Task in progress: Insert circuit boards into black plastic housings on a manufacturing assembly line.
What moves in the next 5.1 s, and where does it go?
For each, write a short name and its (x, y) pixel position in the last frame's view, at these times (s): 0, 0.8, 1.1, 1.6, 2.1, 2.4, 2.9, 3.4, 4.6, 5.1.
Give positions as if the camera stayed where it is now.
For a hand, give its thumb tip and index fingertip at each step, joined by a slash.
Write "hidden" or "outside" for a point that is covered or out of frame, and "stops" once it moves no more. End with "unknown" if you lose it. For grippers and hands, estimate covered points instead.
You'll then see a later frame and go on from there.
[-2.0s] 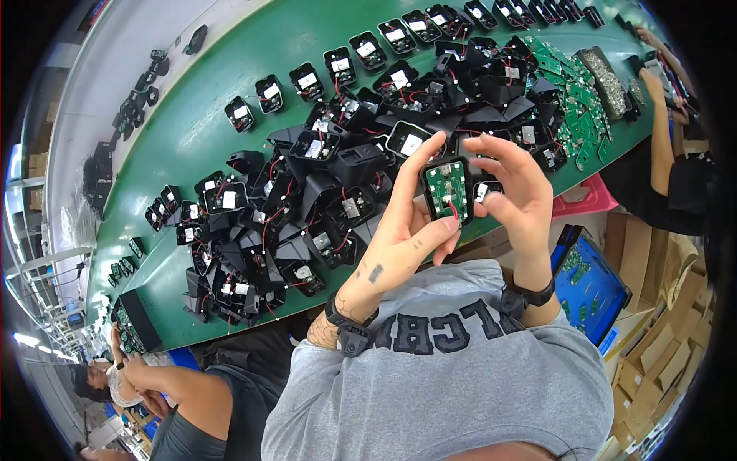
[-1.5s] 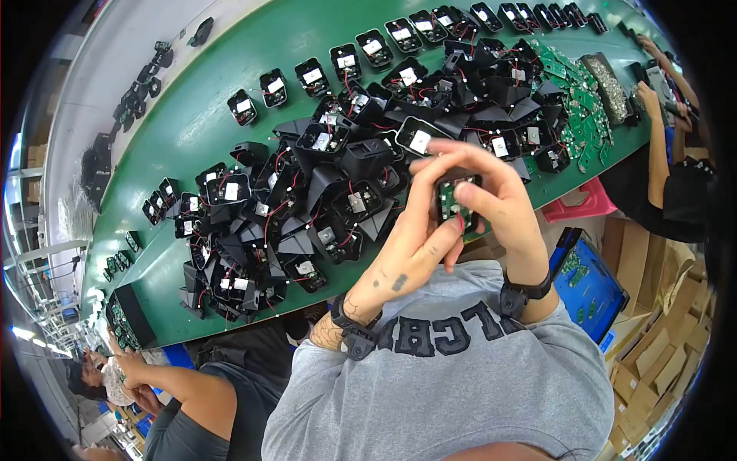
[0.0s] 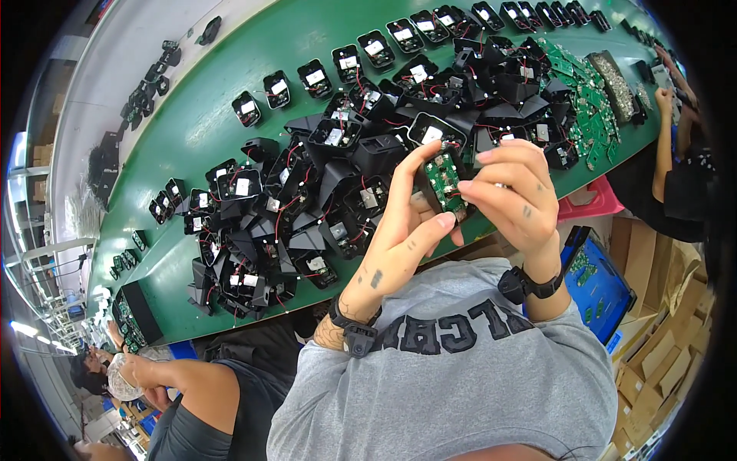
black plastic housing: (440, 184) (432, 172) (441, 180) (438, 185) (447, 193) (459, 218) (436, 210) (436, 205) (134, 226) (176, 177)
green circuit board: (444, 183) (434, 164) (442, 174) (440, 180) (450, 188) (454, 211) (430, 205) (423, 202) (152, 203) (198, 157)
left hand: (450, 215)/(430, 144) (457, 203)/(407, 139) (460, 212)/(420, 145) (459, 214)/(421, 144) (464, 224)/(436, 152) (458, 243)/(450, 175) (435, 212)/(435, 164) (429, 209)/(429, 160) (149, 211)/(152, 203) (189, 166)/(185, 162)
right hand: (471, 197)/(469, 182) (455, 197)/(449, 183) (461, 207)/(461, 190) (461, 192)/(462, 177) (468, 198)/(475, 155) (468, 226)/(439, 183) (559, 139)/(526, 112) (590, 151)/(576, 141) (601, 152)/(606, 148) (604, 160)/(605, 147)

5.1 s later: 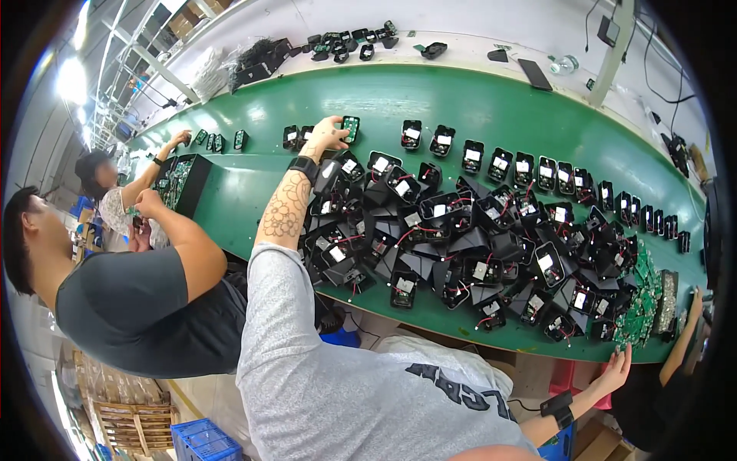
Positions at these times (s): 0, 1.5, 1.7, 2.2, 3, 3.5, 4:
black plastic housing: hidden (459, 222) (506, 289) (509, 307) (518, 308) (522, 315) (524, 315)
green circuit board: hidden (572, 372) (528, 360) (554, 358) (540, 338) (529, 323) (522, 320)
left hand: (349, 130)/(344, 123) (450, 234)/(459, 187) (486, 289)/(498, 250) (513, 319)/(516, 272) (515, 319)/(523, 276) (523, 334)/(530, 286) (522, 337)/(535, 283)
right hand: (625, 355)/(631, 346) (549, 428)/(574, 326) (528, 412)/(519, 318) (558, 388)/(537, 317) (519, 362)/(559, 317) (518, 349)/(539, 315) (516, 349)/(528, 336)

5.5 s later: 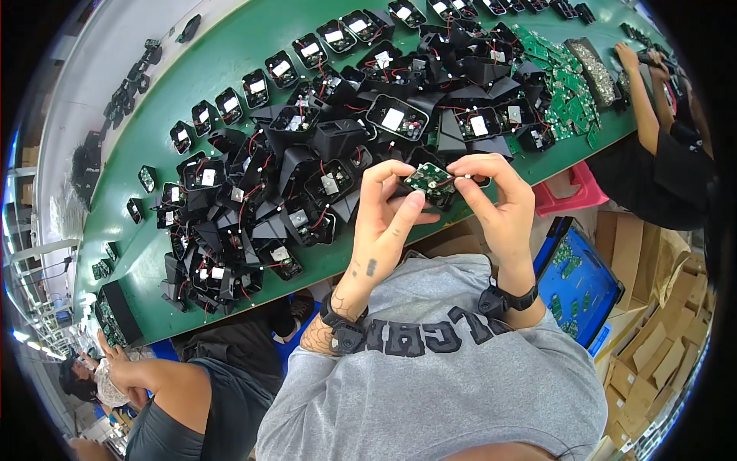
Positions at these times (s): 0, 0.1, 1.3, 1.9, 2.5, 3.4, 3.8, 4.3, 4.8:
black plastic housing: (430, 179) (432, 184) (420, 175) (415, 180) (418, 187) (432, 222) (443, 219) (452, 190) (429, 196)
green circuit board: (428, 177) (429, 184) (429, 181) (433, 181) (441, 186) (446, 216) (457, 209) (455, 186) (458, 200)
left hand: (417, 196)/(403, 164) (424, 200)/(412, 165) (423, 186)/(416, 188) (422, 194)/(410, 192) (429, 201)/(420, 200) (431, 204)/(432, 205) (434, 204)/(437, 170) (445, 202)/(433, 150) (432, 215)/(434, 156)
right hand: (463, 181)/(462, 173) (459, 187)/(458, 180) (448, 189)/(453, 178) (447, 200)/(451, 193) (457, 203)/(460, 197) (462, 254)/(439, 209) (474, 253)/(462, 196) (455, 222)/(459, 179) (458, 235)/(470, 176)

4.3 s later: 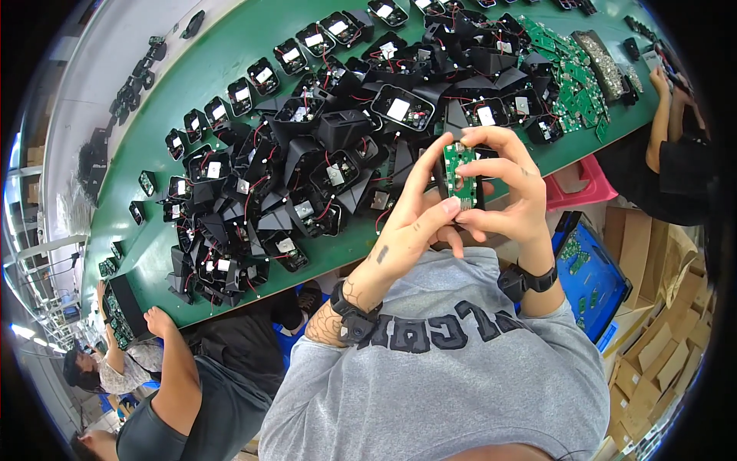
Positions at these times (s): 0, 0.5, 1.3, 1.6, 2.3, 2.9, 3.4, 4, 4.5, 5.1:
black plastic housing: (458, 182) (434, 188) (449, 180) (452, 179) (459, 170) (465, 186) (466, 188) (361, 179) (146, 236) (140, 171)
green circuit board: (462, 177) (465, 192) (455, 180) (454, 178) (457, 170) (468, 182) (467, 185) (363, 182) (142, 236) (133, 175)
left hand: (451, 194)/(439, 141) (438, 207)/(440, 147) (441, 211)/(438, 136) (456, 212)/(434, 136) (458, 200)/(444, 146) (440, 196)/(437, 143) (445, 192)/(449, 156) (365, 199)/(335, 150) (155, 232)/(128, 227) (142, 184)/(130, 180)
right hand: (461, 215)/(466, 171) (464, 228)/(477, 168) (463, 214)/(463, 183) (469, 214)/(467, 187) (454, 185)/(449, 148) (460, 185)/(451, 149) (456, 186)/(450, 157) (513, 148)/(506, 127) (571, 118)/(581, 116) (580, 104)/(588, 102)

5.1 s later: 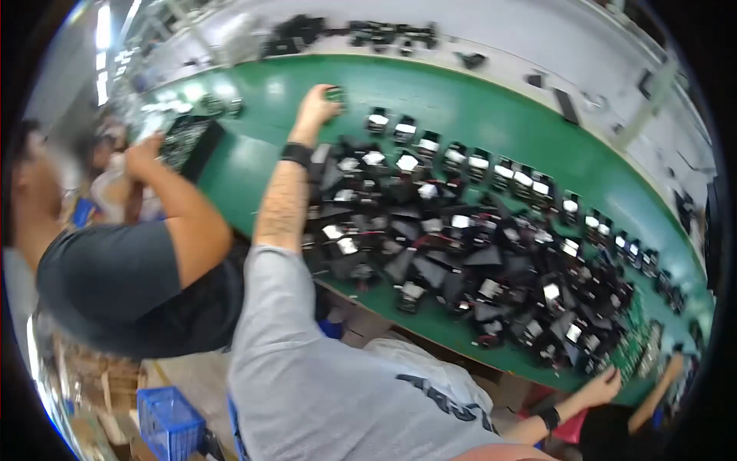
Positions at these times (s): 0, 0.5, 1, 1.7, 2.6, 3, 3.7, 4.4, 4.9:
black plastic housing: (334, 96) (327, 109) (349, 119) (430, 163) stops
green circuit board: (334, 93) hidden hidden (425, 158) stops
black plastic housing: hidden hidden (375, 107) (495, 350) (543, 369) stops
green circuit board: hidden hidden (610, 374) (618, 369) (556, 396) (571, 391) (553, 389) (549, 386) (548, 386)
left hand: (327, 106)/(320, 90) (358, 108)/(356, 99) (368, 104)/(367, 103) (483, 331)/(522, 304) (537, 377)/(561, 347) (541, 365)/(559, 335) (543, 365)/(560, 337) stops
right hand: (616, 368)/(621, 370) (615, 367)/(621, 372) (613, 361)/(618, 368) (623, 373)/(628, 364) (559, 400)/(560, 386) (571, 390)/(579, 389) (557, 382)/(562, 384) (555, 379)/(562, 374) (549, 381)/(559, 373)

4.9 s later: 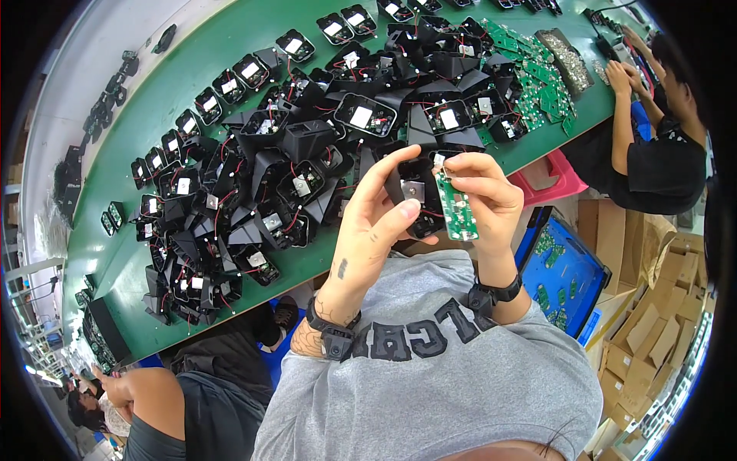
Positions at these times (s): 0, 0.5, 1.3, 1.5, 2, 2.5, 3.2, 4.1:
black plastic housing: (418, 198) (417, 197) (411, 178) (411, 175) (405, 181) (388, 180) (399, 182) (408, 191)
green circuit board: (456, 203) (480, 188) (426, 178) (408, 177) (408, 186) (412, 191) (421, 200) (407, 191)
left hand: (417, 204)/(411, 150) (419, 204)/(408, 146) (426, 200)/(395, 142) (418, 194)/(398, 145) (413, 197)/(401, 153) (416, 205)/(408, 160) (412, 211)/(427, 167) (407, 197)/(384, 146)
right hand: (454, 196)/(451, 180) (468, 190)/(475, 169) (451, 195)/(451, 184) (435, 211)/(433, 195) (432, 193)/(432, 179) (423, 203)/(426, 196) (424, 202)/(426, 201) (436, 207)/(455, 180)

